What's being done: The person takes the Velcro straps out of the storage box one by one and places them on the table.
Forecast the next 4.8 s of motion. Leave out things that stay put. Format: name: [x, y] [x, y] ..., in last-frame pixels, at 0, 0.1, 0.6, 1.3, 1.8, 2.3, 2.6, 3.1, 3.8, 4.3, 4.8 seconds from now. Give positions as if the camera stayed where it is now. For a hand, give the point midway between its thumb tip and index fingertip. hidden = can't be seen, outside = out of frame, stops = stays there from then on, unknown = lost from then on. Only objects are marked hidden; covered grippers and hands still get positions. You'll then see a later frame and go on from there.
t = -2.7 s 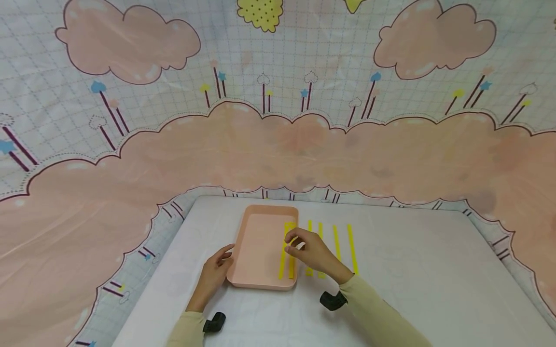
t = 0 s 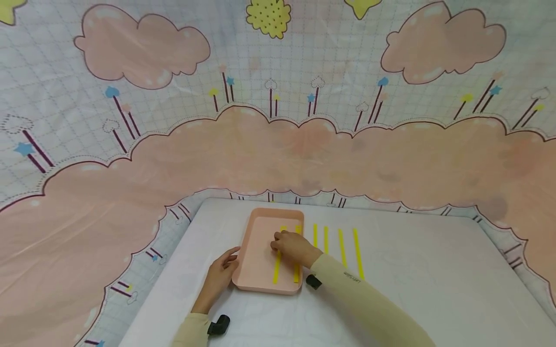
yellow Velcro strap: [279, 254] [279, 255] [280, 254] [278, 253] [278, 250] [281, 246] [284, 243] [293, 237] [308, 234] [318, 236] [333, 240]
right hand: [272, 251] [272, 250] [271, 252] [270, 248] [273, 246] [274, 245] [277, 242] [287, 236] [302, 230] [312, 232] [326, 235]

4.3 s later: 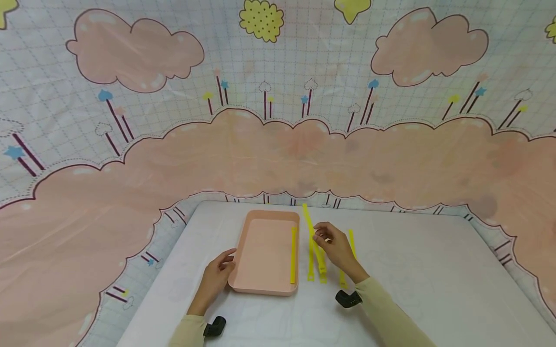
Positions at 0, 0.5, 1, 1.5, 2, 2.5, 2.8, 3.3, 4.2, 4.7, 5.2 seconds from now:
yellow Velcro strap: [314, 236] [329, 239] [339, 244] [353, 245] [362, 249] [369, 253] [368, 256] [368, 261] stops
right hand: [308, 232] [321, 234] [334, 239] [348, 241] [358, 244] [363, 249] [362, 252] [363, 253] [342, 247] [320, 252] [298, 253]

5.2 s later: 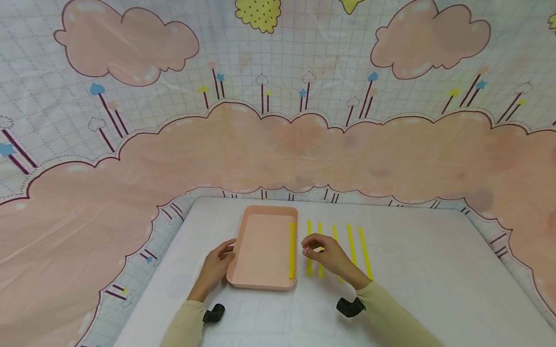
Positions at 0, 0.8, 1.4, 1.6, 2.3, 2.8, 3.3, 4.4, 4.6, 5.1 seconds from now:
yellow Velcro strap: [292, 250] [292, 250] [292, 250] [292, 250] [292, 252] [282, 252] [282, 252] [280, 252] stops
right hand: [296, 249] [273, 252] [272, 254] [275, 253] [276, 249] [271, 254] [270, 249] stops

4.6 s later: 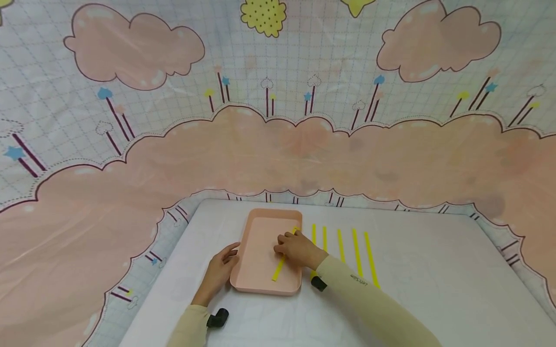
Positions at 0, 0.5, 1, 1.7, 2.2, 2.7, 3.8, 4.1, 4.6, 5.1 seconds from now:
yellow Velcro strap: [284, 255] [281, 253] [278, 251] [276, 243] [283, 240] [292, 239] [321, 242] [331, 244] [348, 246] [366, 249]
right hand: [274, 254] [272, 252] [271, 249] [266, 241] [274, 239] [284, 232] [313, 232] [323, 237] [341, 237] [359, 239]

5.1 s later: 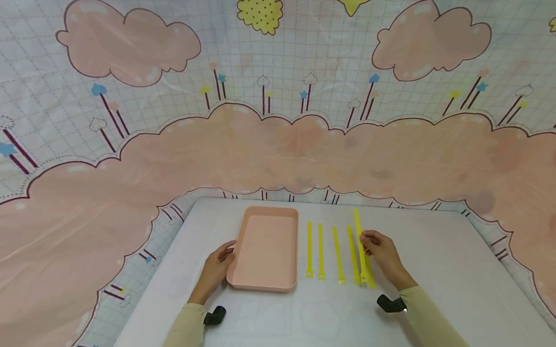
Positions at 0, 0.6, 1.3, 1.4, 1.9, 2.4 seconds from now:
yellow Velcro strap: [361, 246] [376, 251] [380, 255] stops
right hand: [354, 235] [369, 239] [374, 247] [374, 248] [375, 248] [368, 244]

